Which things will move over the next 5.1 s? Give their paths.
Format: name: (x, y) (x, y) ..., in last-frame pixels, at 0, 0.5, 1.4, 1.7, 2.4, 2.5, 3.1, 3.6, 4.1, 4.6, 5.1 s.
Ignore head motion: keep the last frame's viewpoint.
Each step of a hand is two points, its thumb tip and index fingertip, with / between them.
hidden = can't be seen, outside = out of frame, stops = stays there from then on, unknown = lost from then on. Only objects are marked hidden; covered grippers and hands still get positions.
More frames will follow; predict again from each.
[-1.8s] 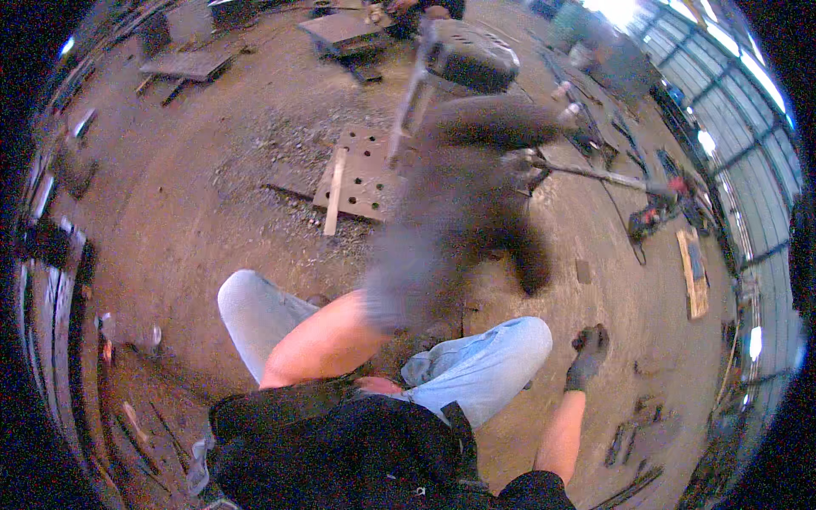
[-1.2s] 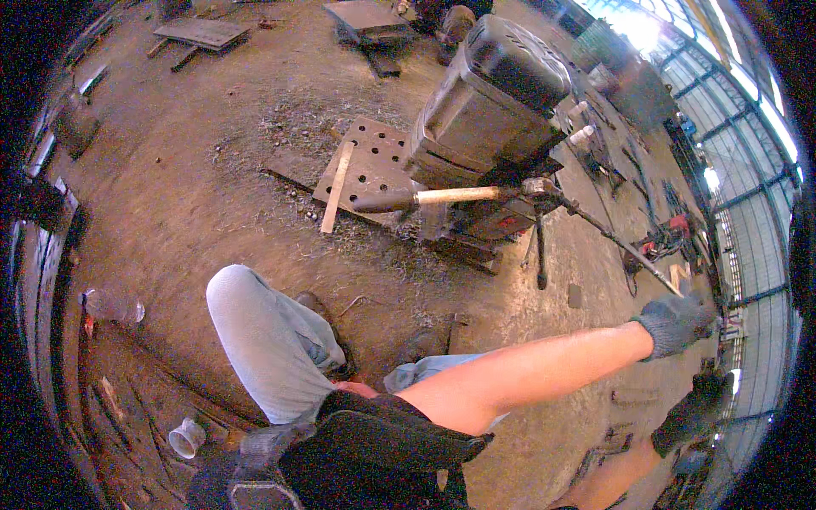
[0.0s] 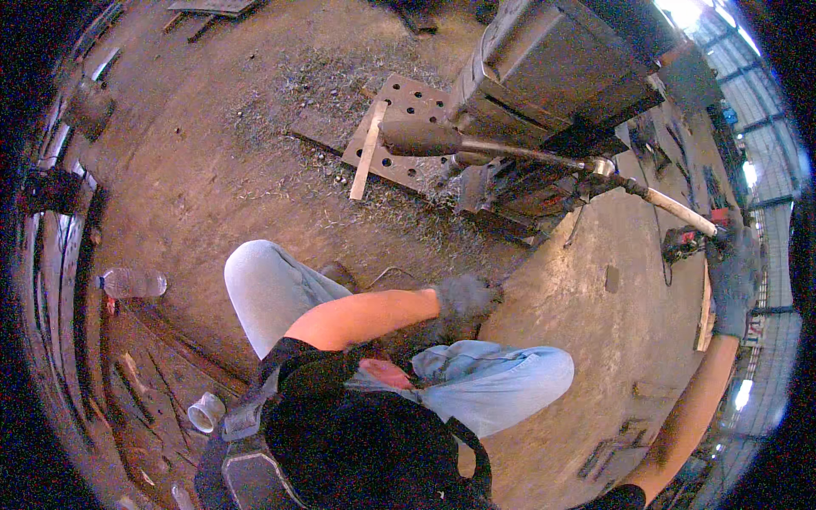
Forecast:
three-spoke drill feed handle: (595, 175) (598, 171) (588, 161) (581, 151) (586, 157) (583, 154) (584, 157) (588, 159) (572, 142) (601, 166) (599, 165)
flat pale strip: (367, 150) (357, 136) (390, 206) (381, 220) (417, 192) (415, 196) (367, 183) (417, 201) (403, 168) (357, 174) (376, 165)
left hand: (482, 310)/(485, 304) (339, 171)/(322, 166) (368, 233)/(360, 233) (347, 242)/(340, 239) (388, 219)/(383, 214) (379, 224)/(374, 219) (338, 208)/(327, 213) (399, 231)/(389, 230) (387, 190)/(382, 194) (391, 188)/(390, 200) (361, 177)/(345, 176)
right hand: (716, 245)/(733, 210) (716, 233)/(727, 217) (715, 217)/(726, 202) (707, 205)/(711, 189) (715, 215)/(718, 199) (711, 210)/(714, 193) (714, 217)/(724, 206) (718, 216)/(723, 198) (711, 200)/(718, 188) (727, 229)/(736, 212) (721, 227)/(726, 209)

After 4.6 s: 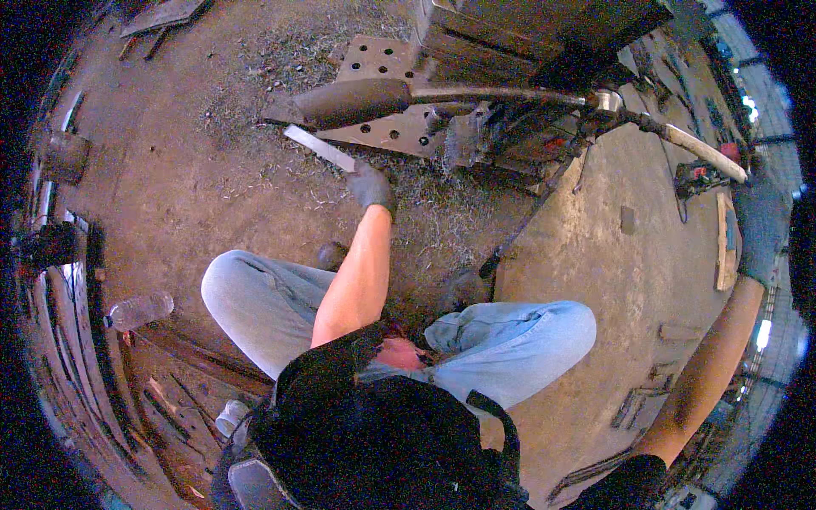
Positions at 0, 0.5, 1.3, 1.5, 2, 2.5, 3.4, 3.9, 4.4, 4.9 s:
three-spoke drill feed handle: (604, 106) (602, 105) (601, 105) (593, 101) (589, 106) (587, 111) (589, 112) (589, 116) (590, 114) (600, 115)
flat pale strip: (325, 150) (343, 137) (354, 129) (354, 129) (354, 129) (354, 129) (354, 129) (354, 129) (354, 129) (335, 110)
bent wire hook: (378, 243) (378, 243) (380, 180) (379, 160) (387, 142) (404, 146) hidden hidden (305, 118) hidden
left hand: (378, 155)/(379, 167) (344, 149)/(328, 151) (377, 199)/(363, 192) (371, 186)/(359, 176) (390, 154)/(378, 156) (408, 161)/(394, 158) (412, 158)/(400, 157) (405, 162)/(392, 163) (321, 145)/(314, 145) (351, 143)/(343, 141)

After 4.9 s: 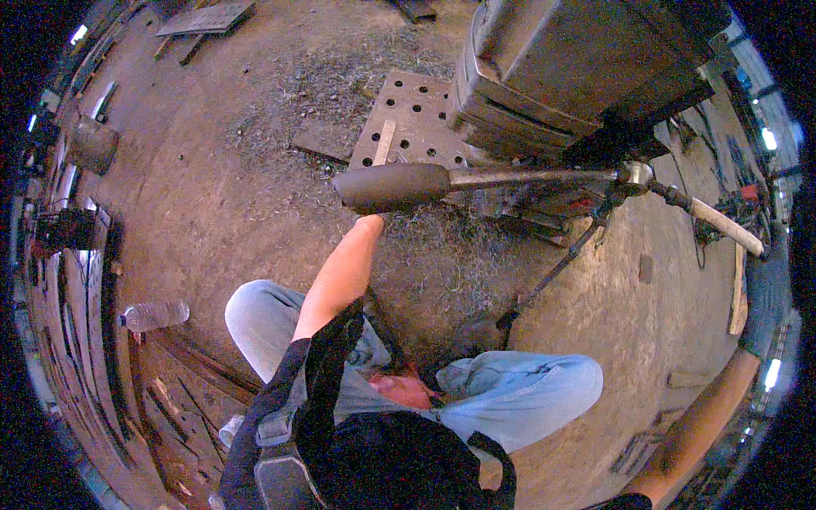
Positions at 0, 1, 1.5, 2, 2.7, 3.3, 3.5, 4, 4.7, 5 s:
three-spoke drill feed handle: (634, 177) (634, 180) (620, 169) (615, 140) (607, 162) (634, 165) (626, 177) (616, 150) (620, 175) (625, 170)
flat pale strip: (381, 153) (342, 208) stops
grimy plastic bottle with dark cap: hidden hidden hidden hidden hidden hidden (571, 417) (571, 417) (609, 419) (634, 419)
left hand: (391, 181)/(383, 177) (385, 179)/(378, 173) (295, 182)/(291, 173) (329, 14)/outside (465, 203)/(479, 207) (268, 206)/(402, 181) (398, 278)/(407, 222) (400, 283)/(402, 258) (415, 297)/(413, 267) (417, 297)/(415, 262)
right hand: (760, 248)/(771, 219) (764, 251)/(775, 223) (768, 245)/(777, 214) (555, 126)/(527, 69) (658, 271)/(689, 237) (742, 193)/(754, 166) (706, 207)/(731, 172) (598, 360)/(614, 348) (554, 380)/(562, 377) (556, 379)/(562, 377)

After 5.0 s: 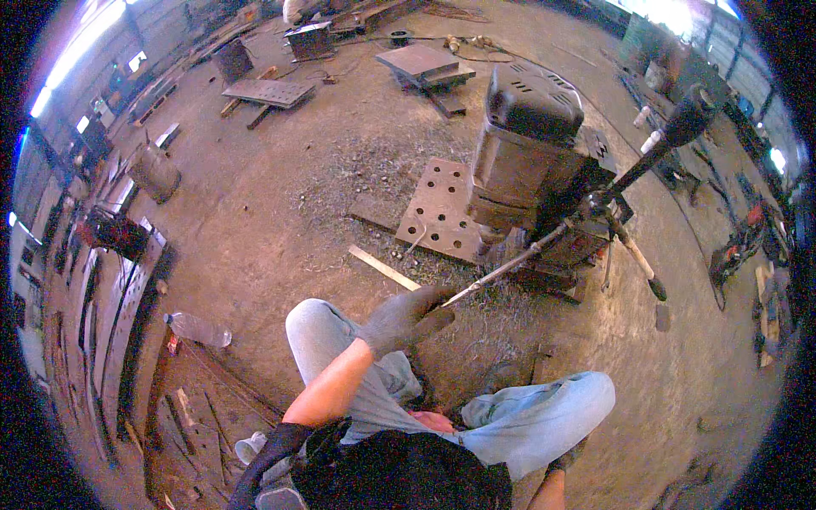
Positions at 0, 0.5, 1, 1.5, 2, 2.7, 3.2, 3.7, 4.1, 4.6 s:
grimy plastic bottle with dark cap: (646, 405) (684, 377) (586, 342) (537, 339) (496, 358) (488, 352) (487, 352) (492, 341) (492, 353) (493, 347)
left hand: (450, 314)/(450, 293) (540, 351)/(544, 321) (537, 335)/(545, 338) (452, 313)/(443, 276) (455, 320)/(440, 315) stops
right hand: (579, 430)/(585, 429) (721, 391)/(722, 375) (609, 326)/(607, 299) (533, 326)/(531, 323) (488, 344)/(493, 344) (492, 341)/(500, 346) (490, 342)/(497, 340) (501, 342)/(510, 328) (496, 344)/(500, 339) (499, 340)/(510, 331)

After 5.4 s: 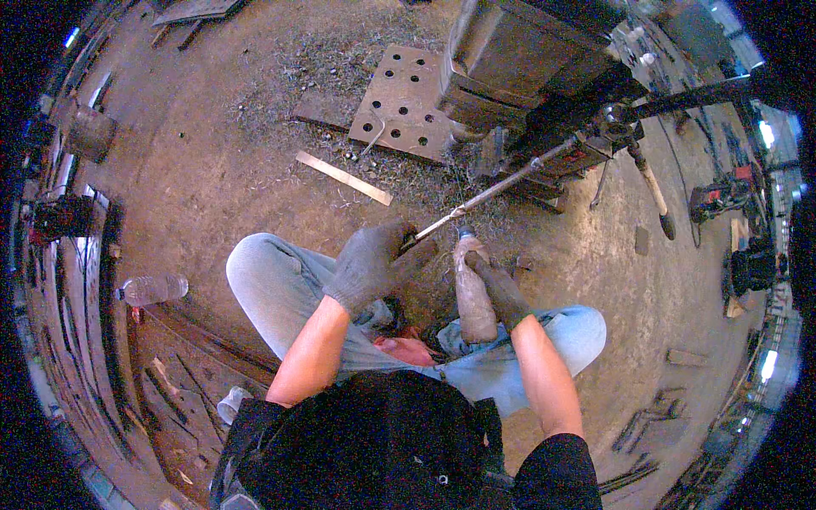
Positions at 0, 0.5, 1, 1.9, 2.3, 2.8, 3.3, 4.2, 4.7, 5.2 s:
three-spoke drill feed handle: (615, 121) (612, 119) (615, 120) (617, 121) (616, 121) (619, 119) (601, 112) (616, 116) stops
left hand: (431, 246)/(411, 246) (431, 245)/(411, 246) (433, 247)/(411, 247) (432, 246)/(413, 247) (432, 247)/(414, 247) (426, 244)/(412, 244) (408, 241)/(401, 245) (440, 249)/(416, 252) (438, 256)/(416, 259) (435, 260)/(411, 264)
right hand: (468, 256)/(469, 254) (479, 252)/(480, 242) (468, 256)/(473, 252) (473, 252)/(478, 239) (469, 256)/(474, 249) (474, 251)/(472, 244) (466, 247)/(467, 236) (469, 254)/(473, 250) (476, 246)/(482, 235) (466, 255)/(468, 254)

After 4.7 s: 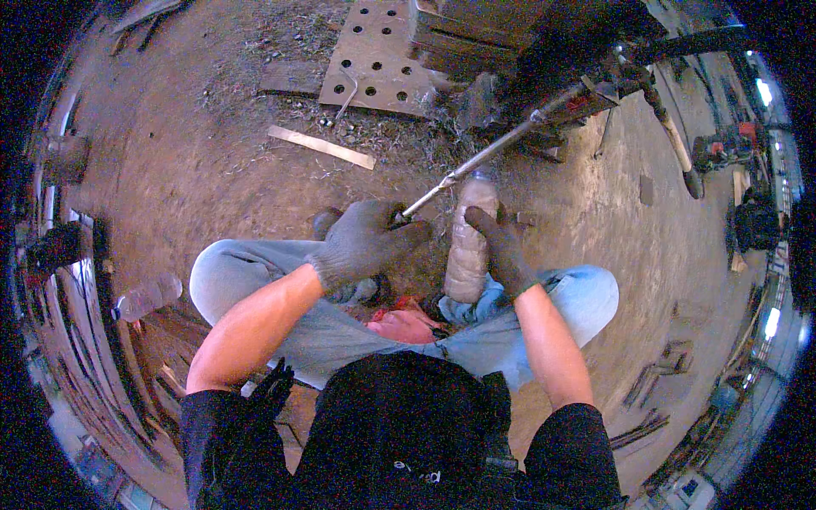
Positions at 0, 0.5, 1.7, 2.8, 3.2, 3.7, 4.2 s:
grimy plastic bottle with dark cap: (472, 238) (469, 257) (470, 259) (464, 249) (466, 255) (467, 258) (467, 244)
right hand: (471, 211)/(477, 196) (460, 221)/(463, 218) (464, 218)/(463, 212) (460, 220)/(467, 206) (461, 218)/(461, 213) (463, 218)/(462, 212) (470, 214)/(474, 202)

